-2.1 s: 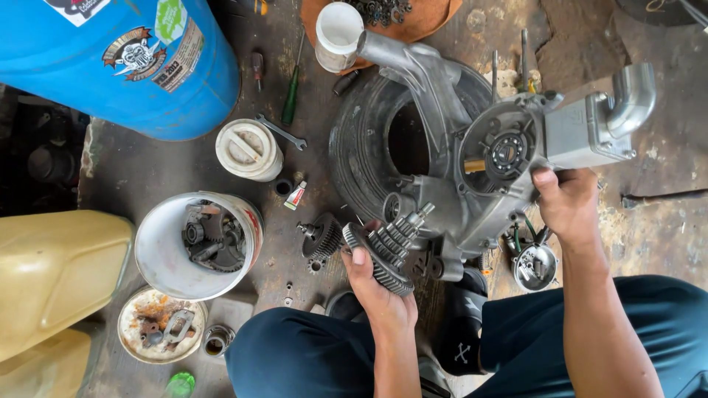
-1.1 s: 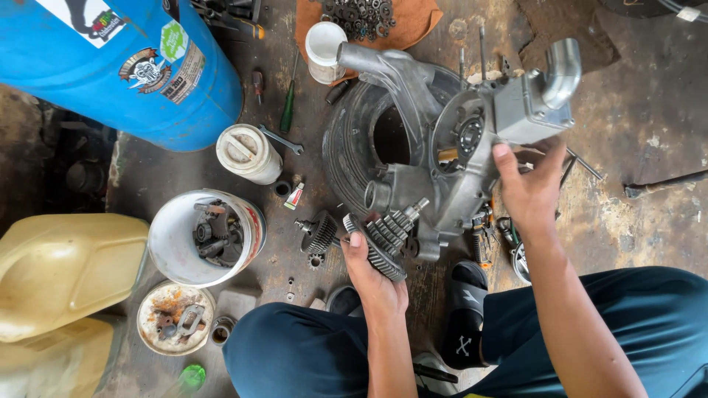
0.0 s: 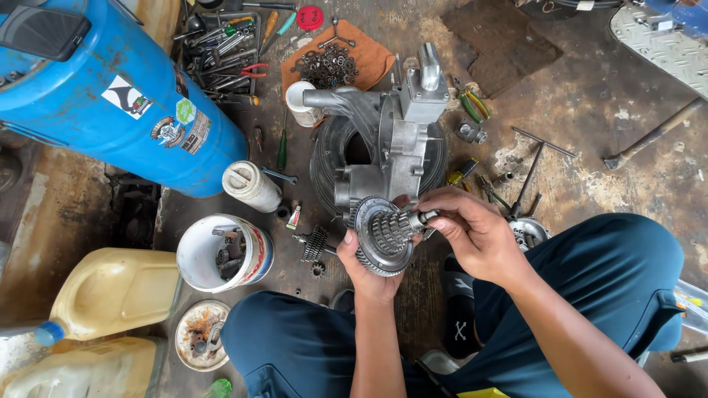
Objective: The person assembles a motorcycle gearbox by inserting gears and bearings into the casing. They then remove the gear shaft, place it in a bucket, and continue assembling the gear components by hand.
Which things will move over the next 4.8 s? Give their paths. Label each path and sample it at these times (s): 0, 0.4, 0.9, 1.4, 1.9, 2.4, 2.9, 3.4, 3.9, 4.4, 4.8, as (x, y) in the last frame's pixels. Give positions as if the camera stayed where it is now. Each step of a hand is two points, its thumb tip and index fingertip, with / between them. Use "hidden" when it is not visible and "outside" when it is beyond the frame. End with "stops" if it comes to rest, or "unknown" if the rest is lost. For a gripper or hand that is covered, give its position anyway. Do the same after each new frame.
stepped gear cluster with large helical gear: (387, 232) (392, 234) (399, 236) (400, 239) (400, 235) (398, 234) (398, 235) (398, 235) (399, 233) (400, 231) (402, 227)
left hand: (343, 231)/(375, 199) (342, 231)/(387, 200) (351, 230)/(384, 207) (352, 224)/(394, 204) (352, 226)/(385, 205) (351, 226)/(383, 206) (350, 225)/(382, 206) (350, 225)/(384, 206) (352, 223)/(386, 202) (351, 222)/(381, 201) (357, 215)/(386, 191)
right hand: (436, 214)/(423, 208) (442, 216)/(427, 209) (444, 225)/(423, 218) (435, 226)/(421, 215) (437, 228)/(423, 219) (434, 230)/(420, 220) (437, 227)/(421, 217) (435, 228)/(420, 220) (437, 224)/(422, 214) (435, 229)/(422, 204) (425, 228)/(417, 202)

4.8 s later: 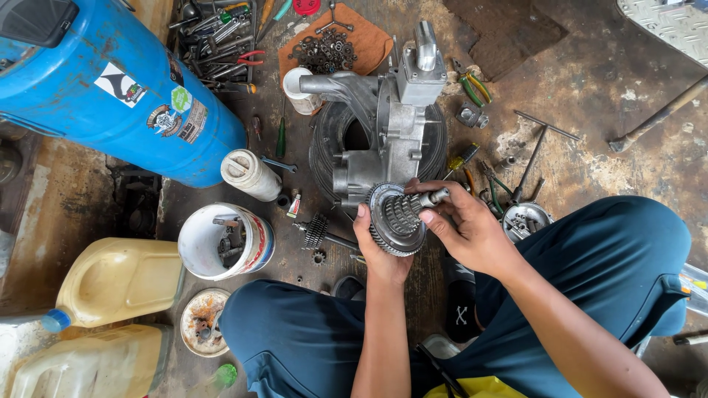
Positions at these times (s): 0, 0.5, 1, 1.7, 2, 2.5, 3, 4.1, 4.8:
stepped gear cluster with large helical gear: (402, 216) (404, 215) (403, 214) (451, 188) (453, 186) (455, 186) (452, 191) (196, 235) (260, 214)
small silver tab washer: hidden hidden hidden hidden (398, 201) (397, 200) (391, 196) (100, 369) (160, 315)
left hand: (358, 205)/(386, 181) (358, 206)/(388, 190) (357, 202)/(390, 189) (369, 199)/(388, 205) (388, 199)/(395, 183) (387, 200)/(389, 188) (387, 197)/(402, 199) (114, 374)/(104, 359) (158, 327)/(152, 317)
right hand: (425, 215)/(416, 189) (425, 207)/(421, 186) (428, 205)/(422, 187) (481, 171)/(470, 171) (484, 167)/(478, 175) (489, 167)/(480, 172) (481, 168)/(465, 174) (197, 195)/(188, 206) (273, 182)/(264, 179)

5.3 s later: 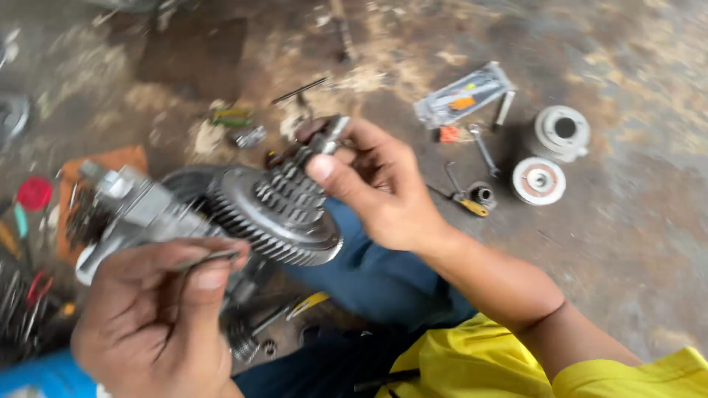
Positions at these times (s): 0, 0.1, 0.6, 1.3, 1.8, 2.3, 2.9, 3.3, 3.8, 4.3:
stepped gear cluster with large helical gear: (284, 205) (383, 168) (606, 151) (529, 177) (496, 166) (354, 260) outside outside outside outside
long shaft with stacked dark gears: (241, 335) (241, 335) (241, 335) (241, 335) (241, 335) (241, 335) (241, 335) (242, 326) (242, 315) (249, 319)
small silver tab washer: (219, 255) (316, 189) hidden hidden hidden hidden hidden hidden hidden hidden
left hand: (213, 271)/(178, 262) (321, 202)/(291, 184) (616, 60)/(603, 65) (444, 167)/(439, 172) (437, 159)/(447, 151) (317, 253)/(351, 222) outside/(228, 345) outside outside outside
right hand: (319, 171)/(304, 133) (416, 140)/(411, 101) (629, 141)/(634, 128) (541, 167)/(542, 169) (517, 158)/(508, 155) (381, 224)/(370, 207) (257, 389)/(245, 363) (145, 387)/(141, 397) (240, 339)/(242, 323) (237, 345)/(237, 332)

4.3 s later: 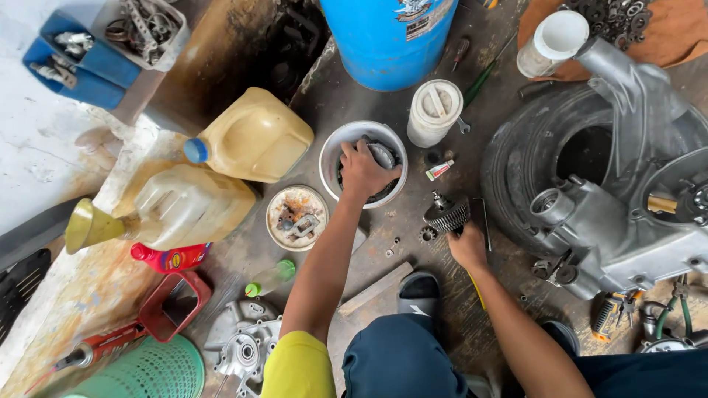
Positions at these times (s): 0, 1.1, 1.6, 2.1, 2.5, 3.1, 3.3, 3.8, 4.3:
stepped gear cluster with large helical gear: (378, 160) (338, 195) (338, 195) (338, 195) (376, 167) (369, 170) (329, 175) (260, 212) (282, 217)
long shaft with stacked dark gears: (448, 216) (350, 160) (344, 158) (358, 140) (440, 141) (429, 145) (406, 144) (354, 158) (352, 153)
left hand: (403, 168)/(362, 145) (297, 181)/(296, 159) (304, 182)/(309, 174) (349, 181)/(343, 176) (393, 186)/(372, 145) (381, 183)/(368, 147) (347, 185)/(317, 153) (311, 203)/(271, 172) (329, 210)/(295, 178)
right hand: (451, 234)/(458, 227) (371, 170)/(381, 172) (364, 163)/(374, 164) (377, 159)/(386, 151) (449, 163)/(445, 181) (437, 165)/(437, 183) (412, 168)/(424, 165) (373, 169)/(383, 171) (369, 158)/(374, 164)

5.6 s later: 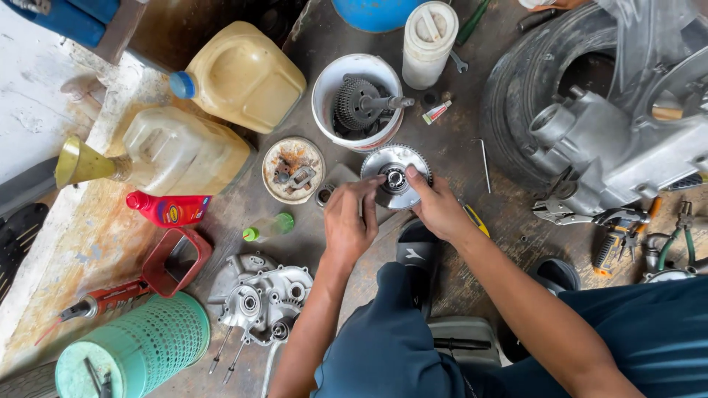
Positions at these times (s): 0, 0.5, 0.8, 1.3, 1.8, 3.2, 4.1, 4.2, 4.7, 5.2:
stepped gear cluster with large helical gear: (396, 177) (402, 174) (403, 170) (402, 166) (398, 162) (389, 150) (379, 157) (379, 156) (384, 155) (394, 155)
left hand: (374, 189)/(378, 180) (398, 188)/(373, 164) (406, 189)/(371, 161) (412, 183)/(374, 158) (410, 184)/(376, 159) (391, 185)/(383, 173) (401, 195)/(386, 183) (401, 196)/(385, 183) (404, 192)/(388, 181) (408, 188)/(394, 173)
right hand: (408, 167)/(397, 174) (412, 165)/(400, 171) (415, 164)/(408, 172) (414, 161)/(410, 170) (410, 156)/(406, 165) (394, 172)/(398, 144) (410, 193)/(416, 152) (408, 191)/(414, 151) (413, 189)/(416, 152) (422, 180)/(422, 149)

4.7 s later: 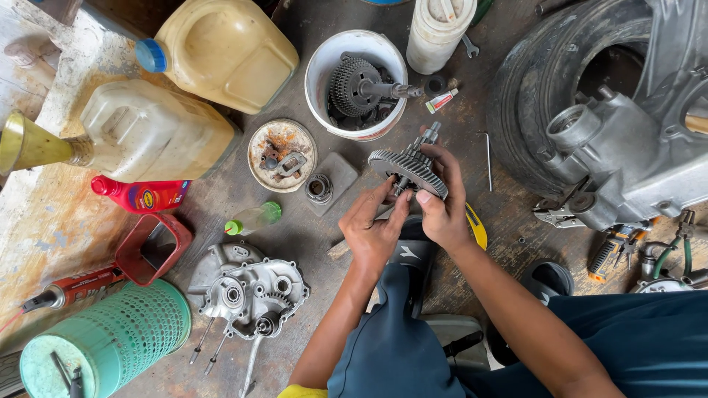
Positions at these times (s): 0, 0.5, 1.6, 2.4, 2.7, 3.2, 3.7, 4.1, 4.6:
stepped gear cluster with large helical gear: (410, 169) (414, 168) (432, 162) (428, 175) (423, 179) (423, 181) (423, 183) (427, 183) (435, 203)
left hand: (411, 192)/(394, 179) (416, 188)/(402, 172) (393, 200)/(388, 192) (424, 199)/(427, 186) (427, 191)/(434, 181) (429, 192)/(433, 181) (429, 194)/(432, 180) (429, 195)/(432, 180) (384, 162)/(417, 163)
right hand: (422, 191)/(427, 148) (430, 178)/(431, 144) (451, 166)/(450, 151) (444, 160)/(437, 167) (441, 166)/(434, 171) (439, 166)/(433, 172) (439, 169)/(432, 173) (437, 167)/(428, 172) (442, 187)/(427, 181)

